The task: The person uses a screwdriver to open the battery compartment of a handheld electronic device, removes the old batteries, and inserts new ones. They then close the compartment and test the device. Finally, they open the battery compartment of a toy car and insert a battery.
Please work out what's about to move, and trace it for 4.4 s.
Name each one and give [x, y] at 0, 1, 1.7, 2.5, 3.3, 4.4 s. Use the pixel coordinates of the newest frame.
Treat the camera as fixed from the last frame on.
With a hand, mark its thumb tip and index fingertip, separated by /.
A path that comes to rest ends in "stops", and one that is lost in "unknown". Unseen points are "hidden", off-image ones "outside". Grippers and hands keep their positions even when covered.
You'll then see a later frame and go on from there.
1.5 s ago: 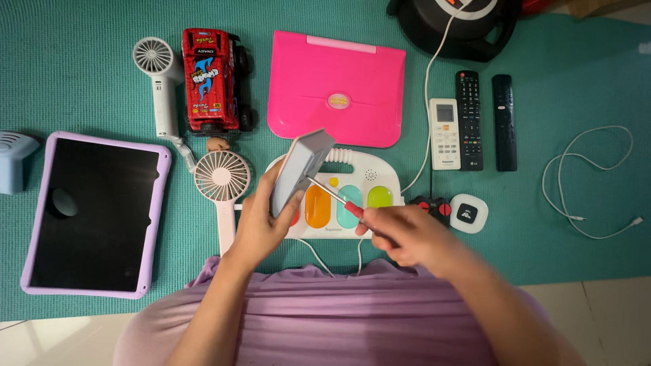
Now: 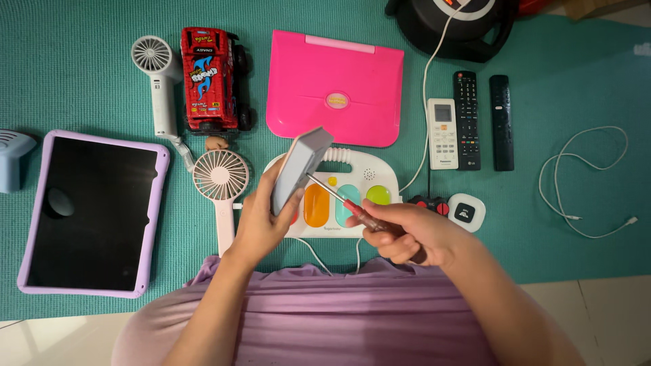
pink handheld game console: [300, 169] [298, 166] [297, 167] [305, 172] [298, 169] [343, 240]
red-handled screwdriver: [353, 207] [351, 198] [343, 210] [351, 211] [387, 169] [369, 171]
left hand: [300, 194]/[285, 157] [300, 187]/[283, 151] [298, 190]/[281, 155] [305, 194]/[292, 160] [295, 189]/[283, 159] [327, 213]/[333, 197]
right hand: [361, 215]/[360, 231] [356, 217]/[366, 196] [350, 224]/[357, 224] [374, 207]/[360, 238] [385, 192]/[381, 201] [371, 194]/[361, 193]

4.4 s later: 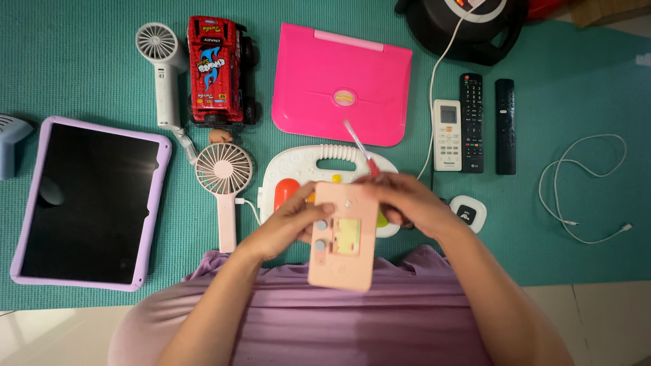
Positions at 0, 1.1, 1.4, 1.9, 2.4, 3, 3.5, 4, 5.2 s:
pink handheld game console: [343, 236] [318, 173] [335, 175] [331, 169] stops
red-handled screwdriver: [372, 167] [408, 139] stops
left hand: [328, 208]/[333, 193] [292, 180]/[309, 167] [314, 196]/[307, 167] [316, 196]/[303, 167] [317, 200]/[305, 166] [318, 196]/[303, 169] [318, 200]/[305, 170] [317, 199]/[305, 173] [317, 194]/[303, 177]
right hand: [372, 190]/[361, 189] [366, 178]/[352, 170] [370, 179]/[374, 156] [349, 201]/[350, 181] [350, 201]/[355, 187] [347, 205]/[344, 185] [335, 214]/[337, 194] [330, 207]/[336, 189] [341, 195]/[353, 190]

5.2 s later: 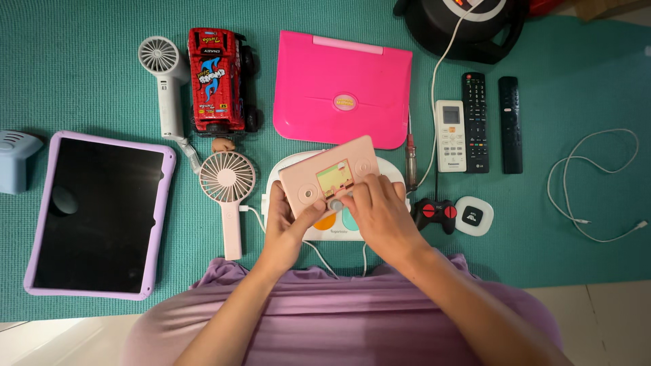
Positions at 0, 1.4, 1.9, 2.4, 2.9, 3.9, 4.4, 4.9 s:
pink handheld game console: [332, 178] [329, 177] [333, 179] [331, 180] [333, 181] [331, 180] [331, 178] [303, 177]
left hand: [320, 201]/[306, 184] [302, 192]/[298, 169] [307, 199]/[300, 169] [305, 198]/[300, 169] [307, 199]/[301, 168] [305, 198]/[300, 169] [307, 198]/[301, 168] [282, 191]/[269, 177]
right hand: [344, 202]/[356, 196] [343, 208]/[350, 198] [342, 209]/[356, 203] [345, 213]/[350, 200] [344, 215]/[357, 211] [345, 214]/[350, 203] [345, 212]/[353, 201] [339, 187]/[357, 160]

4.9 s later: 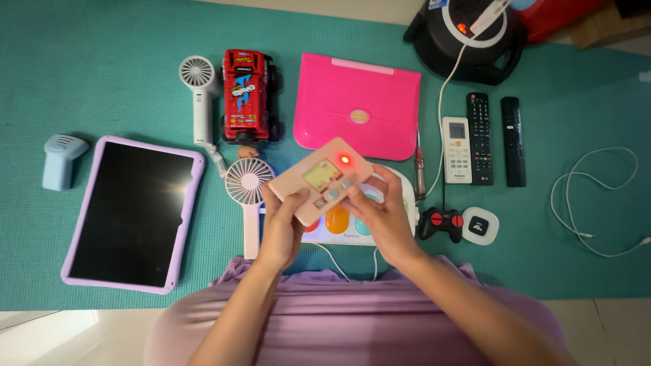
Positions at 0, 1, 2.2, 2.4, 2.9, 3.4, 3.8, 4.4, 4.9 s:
pink handheld game console: [320, 180] [289, 159] [153, 75] [172, 99] stops
red-handled screwdriver: [419, 157] [419, 157] [419, 157] [419, 157] [419, 157] [419, 157] [425, 147] [459, 136] [430, 201]
red toy truck: [249, 98] [249, 98] [251, 69] [280, 68] [371, 174] [352, 185] [365, 191] [356, 189] [359, 190]
left hand: [302, 191]/[289, 179] [279, 191]/[252, 170] [182, 76]/[129, 78] [216, 93]/[174, 85] [352, 183]/[352, 159] [344, 188]/[341, 169] [358, 199]/[347, 175] [351, 202]/[342, 170] [355, 206]/[337, 160]
right hand: [354, 187]/[369, 164] [317, 170]/[328, 161] [244, 91]/[282, 64] [296, 69]/[293, 73] [410, 175]/[370, 180] [397, 192]/[379, 187] [424, 161]/[431, 161] [484, 159]/[473, 170] [445, 229]/[447, 201]

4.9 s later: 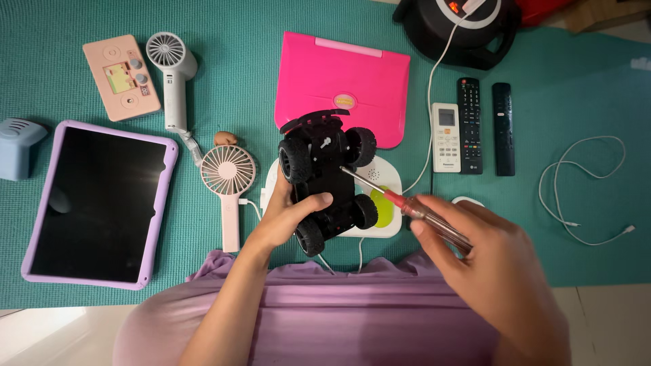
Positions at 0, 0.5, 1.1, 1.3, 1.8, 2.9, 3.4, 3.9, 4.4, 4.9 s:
red-handled screwdriver: [395, 198] [392, 199] [385, 200] [383, 203] [387, 209] [388, 207] [393, 206] [394, 205] [392, 200] [388, 198]
left hand: [326, 200]/[309, 149] [328, 200]/[308, 152] [327, 204]/[302, 154] [321, 202]/[296, 153] [328, 208]/[305, 157] [324, 208]/[303, 159] [327, 209]/[303, 155] [327, 210]/[302, 156] [325, 207]/[300, 153] [324, 205]/[296, 153]
right hand: [417, 227]/[420, 196] [413, 227]/[415, 197] [407, 225]/[403, 206] [398, 228]/[408, 213] [403, 238]/[409, 214] [402, 226]/[414, 220] [403, 223]/[412, 214] [405, 225]/[410, 207] [406, 221]/[416, 206] [407, 226]/[413, 197]

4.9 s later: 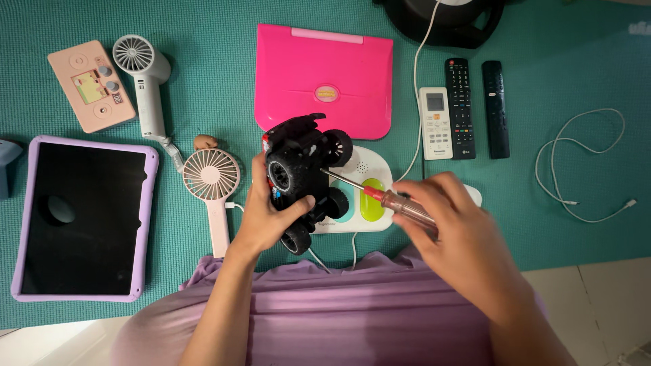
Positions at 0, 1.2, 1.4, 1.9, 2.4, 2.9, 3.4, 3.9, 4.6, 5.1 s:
red-handled screwdriver: [373, 193] [372, 193] [370, 194] [372, 200] [376, 200] [380, 199] [362, 175] [370, 154] [338, 186] [339, 177]
red toy truck: [303, 182] [299, 180] [297, 178] [303, 183] [304, 183] [302, 180] [333, 198] [333, 191] [332, 200] [331, 198]
left hand: [312, 202]/[280, 149] [309, 200]/[275, 150] [307, 197]/[275, 150] [309, 204]/[284, 155] [309, 204]/[284, 155] [308, 201]/[279, 152] [345, 212]/[320, 172] [361, 215]/[316, 183] [335, 209]/[310, 163] [334, 209]/[312, 175]
right hand: [395, 220]/[400, 191] [393, 212]/[399, 194] [393, 219]/[400, 198] [396, 229]/[400, 206] [397, 228]/[405, 202] [403, 223]/[410, 204] [354, 194]/[363, 189] [361, 177]/[362, 181] [354, 190]/[352, 173] [353, 187]/[357, 175]

